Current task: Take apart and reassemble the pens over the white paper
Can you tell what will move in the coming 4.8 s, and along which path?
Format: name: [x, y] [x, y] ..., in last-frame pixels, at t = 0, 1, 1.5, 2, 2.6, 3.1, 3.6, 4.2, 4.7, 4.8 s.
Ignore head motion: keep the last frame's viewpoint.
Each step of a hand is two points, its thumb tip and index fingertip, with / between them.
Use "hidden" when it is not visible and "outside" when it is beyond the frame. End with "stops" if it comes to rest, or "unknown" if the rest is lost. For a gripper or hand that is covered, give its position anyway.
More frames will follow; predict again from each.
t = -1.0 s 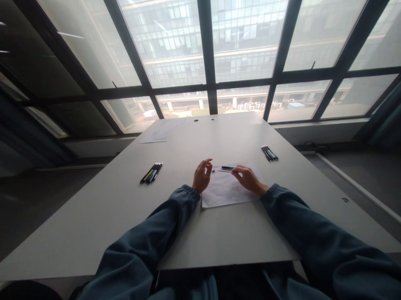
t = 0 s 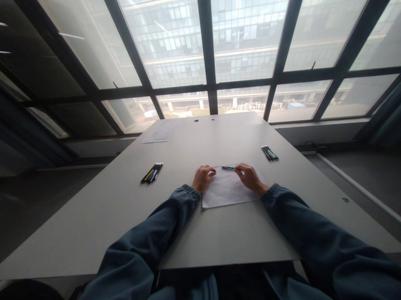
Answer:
green and black pen: [228, 167] [228, 167] [228, 167] [228, 167] [228, 167] [231, 168] [235, 163] [235, 163] [230, 168] [228, 169]
thin pen refill: [229, 167] [227, 173] [227, 175] [227, 176] [221, 166] [219, 165] [215, 162] [217, 164] [218, 168] [219, 169]
left hand: [215, 173]/[216, 173] [221, 174]/[220, 173] [222, 176]/[224, 176] [223, 177]/[223, 177] [216, 169]/[216, 170] [214, 168]/[215, 169] [210, 166]/[212, 167] [212, 167]/[213, 168] [215, 169]/[217, 170] [217, 170]/[218, 171]
right hand: [235, 170]/[235, 173] [233, 173]/[233, 176] [233, 175]/[233, 178] [232, 175]/[233, 179] [242, 165]/[237, 160] [238, 171]/[236, 169] [243, 167]/[239, 165] [243, 167]/[239, 165] [239, 169]/[234, 168] [238, 170]/[233, 170]

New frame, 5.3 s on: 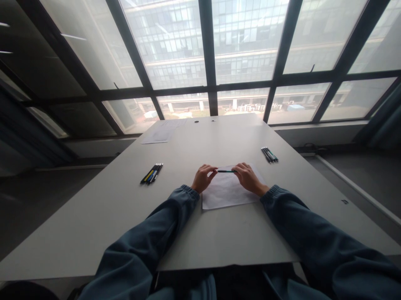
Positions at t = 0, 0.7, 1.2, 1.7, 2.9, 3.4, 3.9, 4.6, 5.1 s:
left hand: [218, 172]/[219, 170] [219, 173]/[217, 171] [218, 173]/[217, 172] [219, 174]/[217, 172] [221, 176]/[218, 172] [216, 170]/[214, 180] [219, 173]/[218, 176] [217, 170]/[214, 181] [219, 173]/[217, 176]

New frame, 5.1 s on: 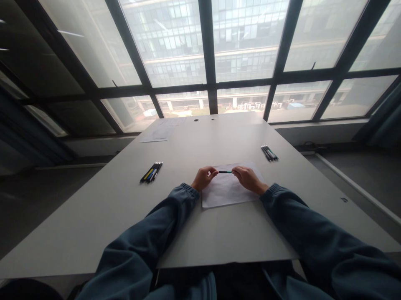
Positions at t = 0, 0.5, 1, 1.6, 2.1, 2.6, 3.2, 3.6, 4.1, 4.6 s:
green and black pen: [226, 172] [226, 172] [226, 172] [225, 172] [225, 173] [228, 166] [239, 166] [247, 170] [250, 169] [245, 167]
right hand: [233, 172]/[232, 174] [233, 172]/[232, 174] [233, 172]/[232, 175] [233, 172]/[232, 176] [232, 172]/[232, 175] [239, 161]/[235, 160] [245, 157]/[244, 163] [250, 154]/[249, 162] [254, 155]/[253, 163] [256, 153]/[242, 161]

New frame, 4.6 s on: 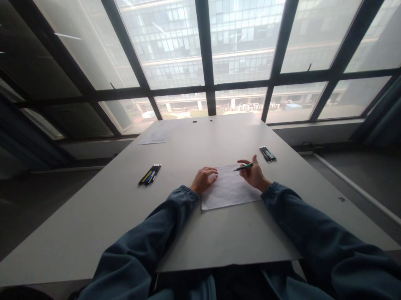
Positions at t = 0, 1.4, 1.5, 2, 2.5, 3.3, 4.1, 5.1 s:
green and black pen: [244, 167] [238, 170] [239, 170] [243, 169] [231, 171] [227, 167] [253, 147] [260, 153]
left hand: [217, 176]/[219, 175] [224, 189]/[226, 181] [224, 189]/[226, 181] [223, 186]/[223, 179] [227, 185]/[230, 172] [226, 184]/[230, 175] [224, 181]/[229, 174] [222, 179]/[224, 180]
right hand: [254, 153]/[240, 162] [230, 174]/[232, 176] [230, 174]/[233, 177] [235, 165]/[233, 164] [232, 173]/[227, 163] [232, 170]/[229, 162] [250, 148]/[251, 152] [258, 153]/[260, 150]

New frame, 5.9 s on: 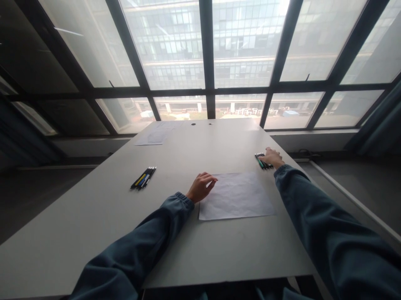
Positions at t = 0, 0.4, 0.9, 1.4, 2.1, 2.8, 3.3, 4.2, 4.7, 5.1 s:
left hand: [216, 181]/[218, 183] [216, 181]/[217, 182] [215, 180]/[217, 182] [214, 180]/[217, 181] [214, 179]/[218, 180] [212, 187]/[213, 179] [207, 187]/[209, 180] [157, 165]/[157, 165] [158, 171]/[154, 173] [156, 170]/[155, 172]
right hand: [259, 157]/[267, 151] [258, 161]/[265, 153] [258, 161]/[265, 154] [257, 160]/[264, 152] [258, 160]/[266, 152] [235, 169]/[232, 167] [227, 183]/[223, 181] [231, 177]/[227, 175] stops

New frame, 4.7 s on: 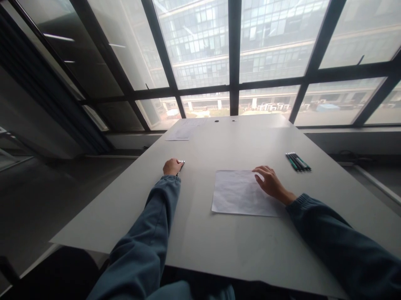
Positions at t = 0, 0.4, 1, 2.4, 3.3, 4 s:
left hand: [183, 164]/[180, 165] [182, 163]/[180, 165] [185, 162]/[183, 164] [233, 168]/[231, 167] stops
right hand: [257, 176]/[251, 174] [256, 176]/[251, 174] [257, 176]/[251, 173] [259, 169]/[259, 168] stops

